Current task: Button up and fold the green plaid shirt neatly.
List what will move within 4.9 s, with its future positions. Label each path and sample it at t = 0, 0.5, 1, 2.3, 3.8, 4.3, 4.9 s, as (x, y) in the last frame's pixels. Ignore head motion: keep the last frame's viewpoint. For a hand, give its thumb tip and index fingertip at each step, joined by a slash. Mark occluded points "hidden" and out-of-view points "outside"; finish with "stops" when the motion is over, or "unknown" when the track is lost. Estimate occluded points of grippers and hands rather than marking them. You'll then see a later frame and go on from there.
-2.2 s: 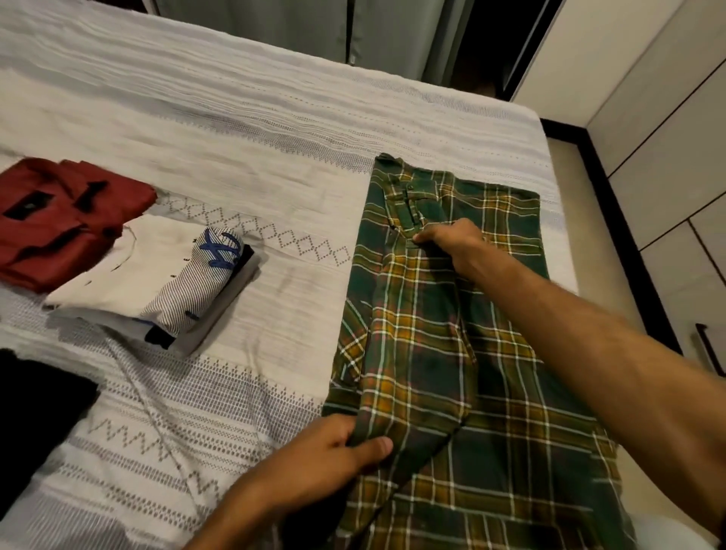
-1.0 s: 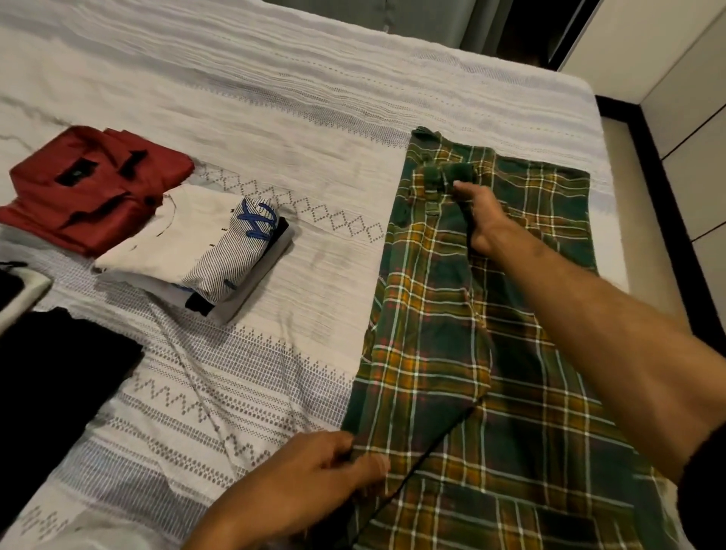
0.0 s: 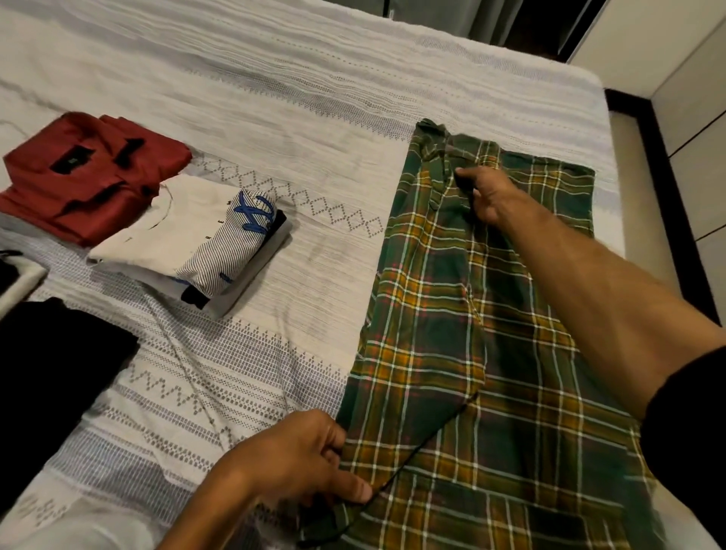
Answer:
green plaid shirt: (493, 329) (492, 327) (496, 334) (534, 404) (515, 384) (514, 381) (513, 390)
left hand: (374, 495)/(353, 490) (375, 488)/(354, 486) (358, 529)/(351, 496) (363, 544)/(314, 490) (389, 507)/(367, 520) (356, 502)/(345, 531) (359, 516)/(325, 485)
right hand: (453, 176)/(449, 177) (444, 156)/(445, 148) (465, 195)/(460, 200) (428, 474)/(419, 429) (499, 380)/(484, 381) (480, 398)/(476, 402) (412, 461)/(400, 403)

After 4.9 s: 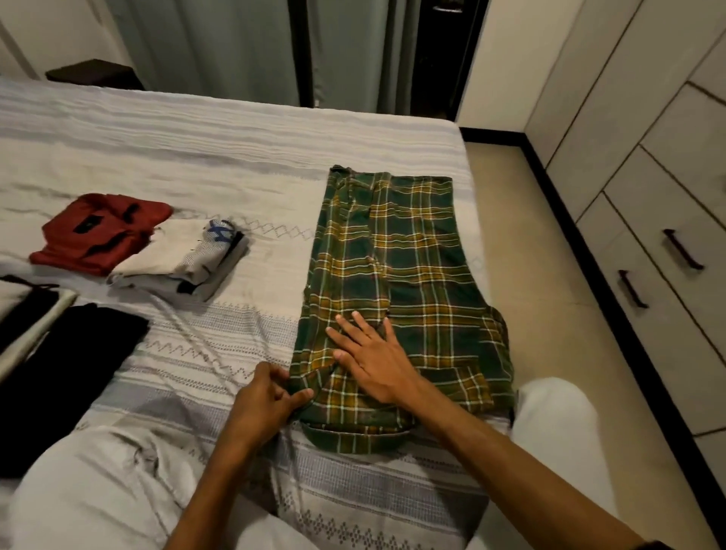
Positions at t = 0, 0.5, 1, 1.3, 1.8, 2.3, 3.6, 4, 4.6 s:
green plaid shirt: (391, 295) (397, 301) (398, 303) (404, 286) (371, 255) (363, 253) (366, 266) stops
left hand: (311, 392)/(287, 379) (334, 362)/(319, 347) (431, 266)/(450, 246) (453, 261)/(479, 254) (403, 197)/(398, 203) (369, 220)/(386, 201) (387, 220)/(380, 199) stops
right hand: (338, 348)/(330, 325) (429, 314)/(445, 290) (463, 297)/(475, 297) (461, 283)/(463, 276) (381, 269)/(382, 262) (367, 273)/(369, 262) (416, 184)/(410, 183) (410, 170)/(403, 168) (406, 162)/(403, 162)

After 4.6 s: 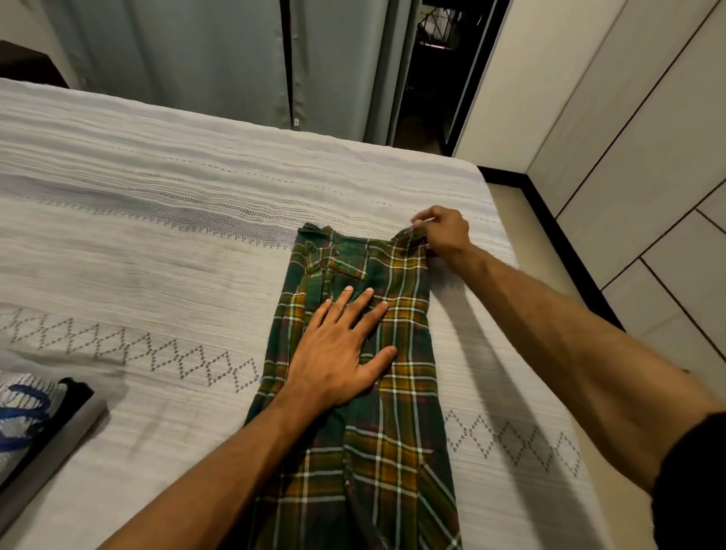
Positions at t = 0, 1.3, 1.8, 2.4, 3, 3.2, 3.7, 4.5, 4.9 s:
green plaid shirt: (357, 408) (354, 405) (340, 411) outside outside outside outside outside outside
left hand: (393, 344)/(385, 298) (394, 272)/(364, 270) (383, 247)/(360, 243) outside outside outside outside outside outside
right hand: (422, 228)/(417, 227) (421, 263)/(440, 240) (406, 273)/(417, 245) (507, 483)/(493, 446) outside outside outside outside outside

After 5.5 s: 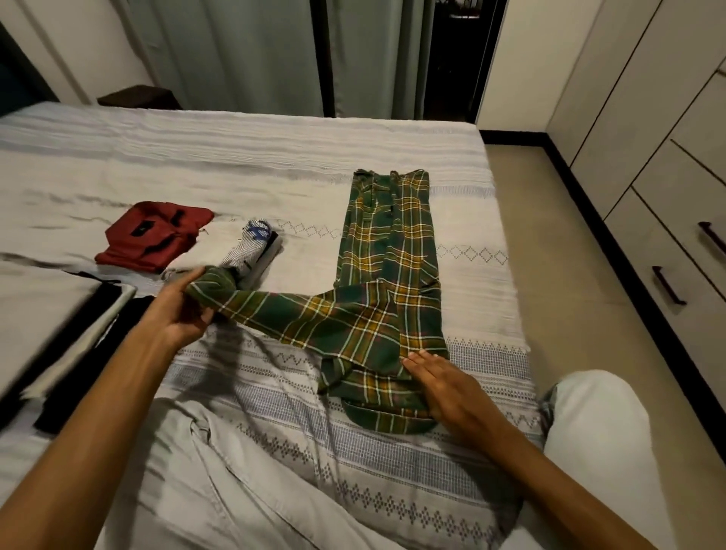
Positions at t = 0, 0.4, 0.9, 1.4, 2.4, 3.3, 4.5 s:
green plaid shirt: (383, 301) (383, 297) (390, 278) (389, 277) (386, 285) (386, 274) (388, 272)
left hand: (203, 271)/(213, 272) (203, 197)/(208, 214) (364, 142)/(359, 142) (384, 228)/(371, 235) (354, 283)/(349, 272) (388, 293)/(393, 270) (395, 306)/(395, 269)
right hand: (418, 381)/(407, 350) (421, 385)/(407, 355) (342, 304)/(357, 273) (387, 304)/(383, 302) (375, 314)/(381, 305) (382, 315)/(382, 312) (405, 170)/(400, 175)

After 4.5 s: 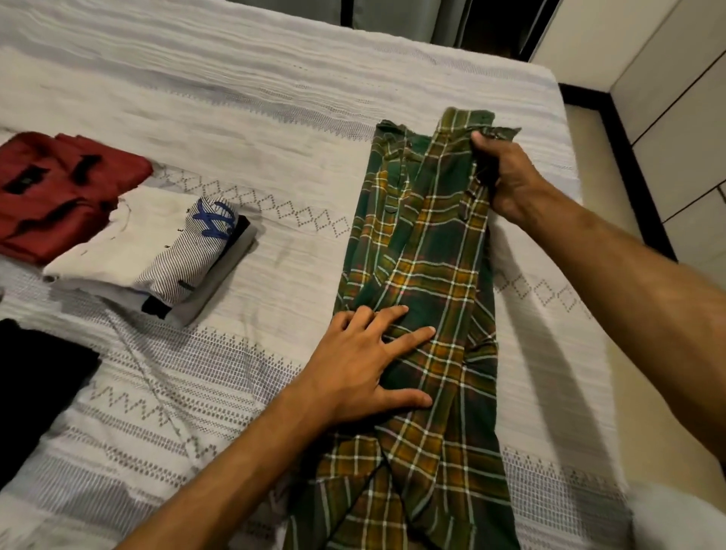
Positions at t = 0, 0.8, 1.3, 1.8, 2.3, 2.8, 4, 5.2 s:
green plaid shirt: (417, 312) (415, 325) (428, 356) (427, 361) (440, 446) outside (430, 276) hidden
left hand: (430, 394)/(433, 319) (348, 316)/(378, 277) (307, 460)/(370, 403) (306, 444)/(396, 420) outside outside (415, 204)/(407, 213) unknown
right hand: (467, 142)/(456, 146) (473, 251)/(478, 200) (487, 504)/(470, 414) (451, 503)/(427, 427) outside/(438, 538) outside (461, 207)/(458, 214) unknown

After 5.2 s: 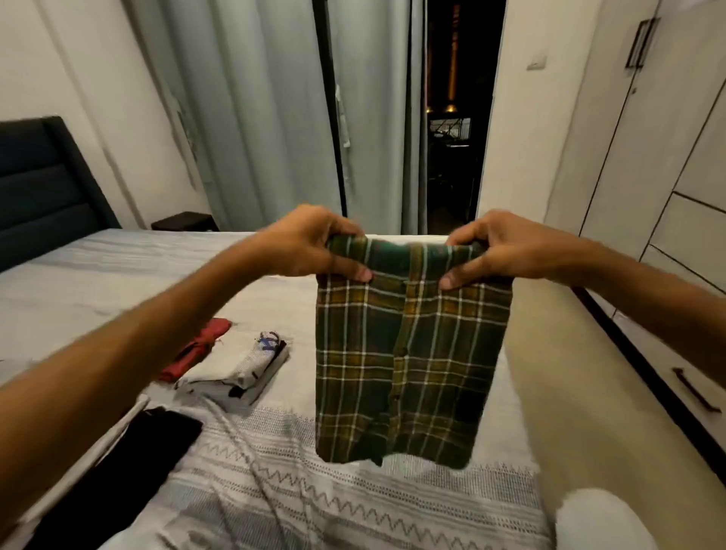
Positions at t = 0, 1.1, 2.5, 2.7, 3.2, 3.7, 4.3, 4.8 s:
green plaid shirt: (406, 352) (396, 480) (401, 506) (390, 451) (383, 462) (377, 460) (306, 425) (201, 309)
left hand: (364, 275)/(366, 262) (332, 467)/(334, 460) (367, 460)/(366, 479) (355, 456)/(346, 416) (331, 543)/(357, 491) (333, 458)/(344, 489) (287, 465)/(279, 450) (183, 331)/(183, 331)
right hand: (445, 281)/(438, 271) (440, 471)/(437, 471) (425, 480)/(428, 471) (427, 445)/(431, 411) (459, 508)/(451, 499) (408, 450)/(417, 444) (336, 406)/(341, 388) (226, 288)/(233, 283)

